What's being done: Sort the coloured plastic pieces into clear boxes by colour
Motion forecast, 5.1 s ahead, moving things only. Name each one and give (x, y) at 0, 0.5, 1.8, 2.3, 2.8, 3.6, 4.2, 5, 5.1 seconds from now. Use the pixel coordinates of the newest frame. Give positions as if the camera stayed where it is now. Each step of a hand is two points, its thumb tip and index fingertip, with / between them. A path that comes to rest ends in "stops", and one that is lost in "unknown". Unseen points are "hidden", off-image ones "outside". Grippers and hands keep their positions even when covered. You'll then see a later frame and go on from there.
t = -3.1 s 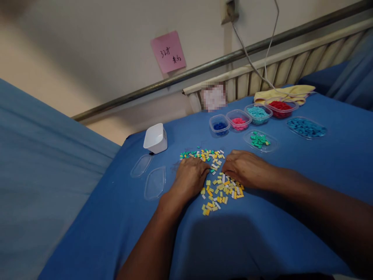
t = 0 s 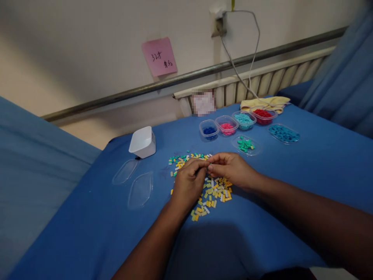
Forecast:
pile of yellow, white and green plastic pieces: (210, 188) (210, 188) (210, 188) (210, 188) (210, 188) (210, 187) (203, 190) (199, 189) (198, 194)
small green plastic pieces: (209, 164) (246, 131) (244, 142) hidden hidden hidden hidden hidden hidden
left hand: (206, 167)/(212, 167) (202, 174)/(205, 174) (197, 177)/(205, 174) (198, 177)/(207, 173) (214, 176)/(209, 169) (196, 171)/(191, 158) (210, 189)/(202, 168) (181, 166)/(182, 157) (166, 160)/(174, 159)
right hand: (206, 169)/(206, 165) (249, 134)/(245, 130) (251, 147)/(251, 149) (240, 149)/(235, 145) (213, 180)/(208, 179) (239, 150)/(243, 143) (206, 180)/(201, 164) (212, 162)/(207, 160) (207, 157)/(202, 154)

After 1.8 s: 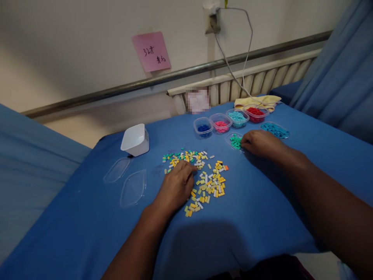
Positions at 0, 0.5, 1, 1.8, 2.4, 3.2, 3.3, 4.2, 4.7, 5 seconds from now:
pile of yellow, white and green plastic pieces: (204, 180) (204, 180) (204, 180) (204, 184) (198, 186) (196, 185) (196, 189) stops
left hand: (191, 175)/(198, 172) (192, 175)/(201, 171) (207, 173)/(203, 167) (189, 169)/(185, 156) (204, 187)/(196, 167) (175, 164)/(176, 156) (159, 159)/(168, 158) (170, 160)/(174, 162) stops
right hand: (244, 145)/(243, 147) (233, 147)/(228, 144) (206, 177)/(201, 176) (233, 149)/(236, 141) (199, 178)/(195, 163) (206, 160)/(201, 158) (201, 155)/(196, 153) (200, 164)/(195, 167) (203, 161)/(199, 162) (200, 161)/(198, 165)

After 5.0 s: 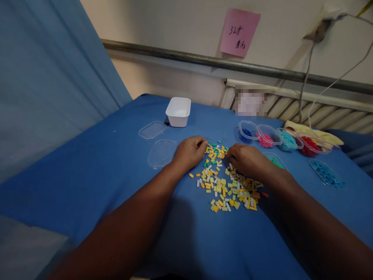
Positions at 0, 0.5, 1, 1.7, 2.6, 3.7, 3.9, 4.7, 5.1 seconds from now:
small green plastic piece: hidden hidden hidden hidden hidden hidden hidden (235, 168) (241, 173)
left hand: (206, 143)/(208, 146) (206, 142)/(206, 147) (206, 142)/(206, 147) (206, 144)/(208, 147) (205, 141)/(206, 145) (202, 155)/(206, 156) (201, 155)/(205, 155) (233, 167)/(231, 165) (240, 170)/(237, 169)
right hand: (233, 158)/(228, 160) (252, 147)/(249, 149) unknown

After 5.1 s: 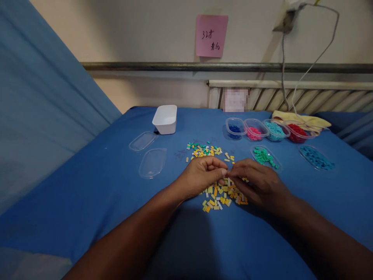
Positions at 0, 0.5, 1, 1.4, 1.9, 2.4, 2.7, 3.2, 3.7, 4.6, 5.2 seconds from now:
pile of yellow, white and green plastic pieces: (220, 188) (220, 188) (217, 184) (213, 184) (217, 182) stops
small green plastic piece: (227, 173) (259, 152) hidden hidden hidden hidden hidden hidden hidden hidden hidden
left hand: (227, 170)/(225, 168) (208, 165)/(209, 161) (193, 149)/(197, 148) (191, 146)/(196, 145) stops
right hand: (235, 178)/(228, 176) (261, 155)/(259, 153) (209, 171)/(204, 154) (224, 183)/(217, 166) (224, 171)/(221, 167) (217, 157)/(214, 159) (223, 150)/(218, 148) (232, 150)/(231, 151) (266, 146)/(264, 143) (211, 157)/(204, 154) (209, 158)/(205, 157)

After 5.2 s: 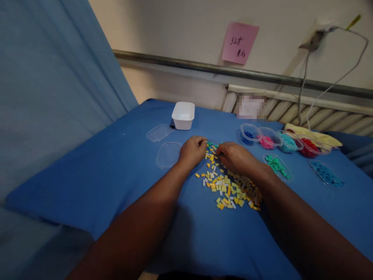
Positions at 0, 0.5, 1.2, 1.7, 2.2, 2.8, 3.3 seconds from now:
left hand: (205, 141)/(208, 142) (205, 142)/(208, 142) (200, 137)/(202, 137) stops
right hand: (222, 157)/(217, 156) (220, 156)/(218, 157) (243, 153)/(241, 152) (281, 165)/(276, 165) (268, 167)/(280, 157) (267, 166)/(278, 163) (238, 151)/(235, 147)

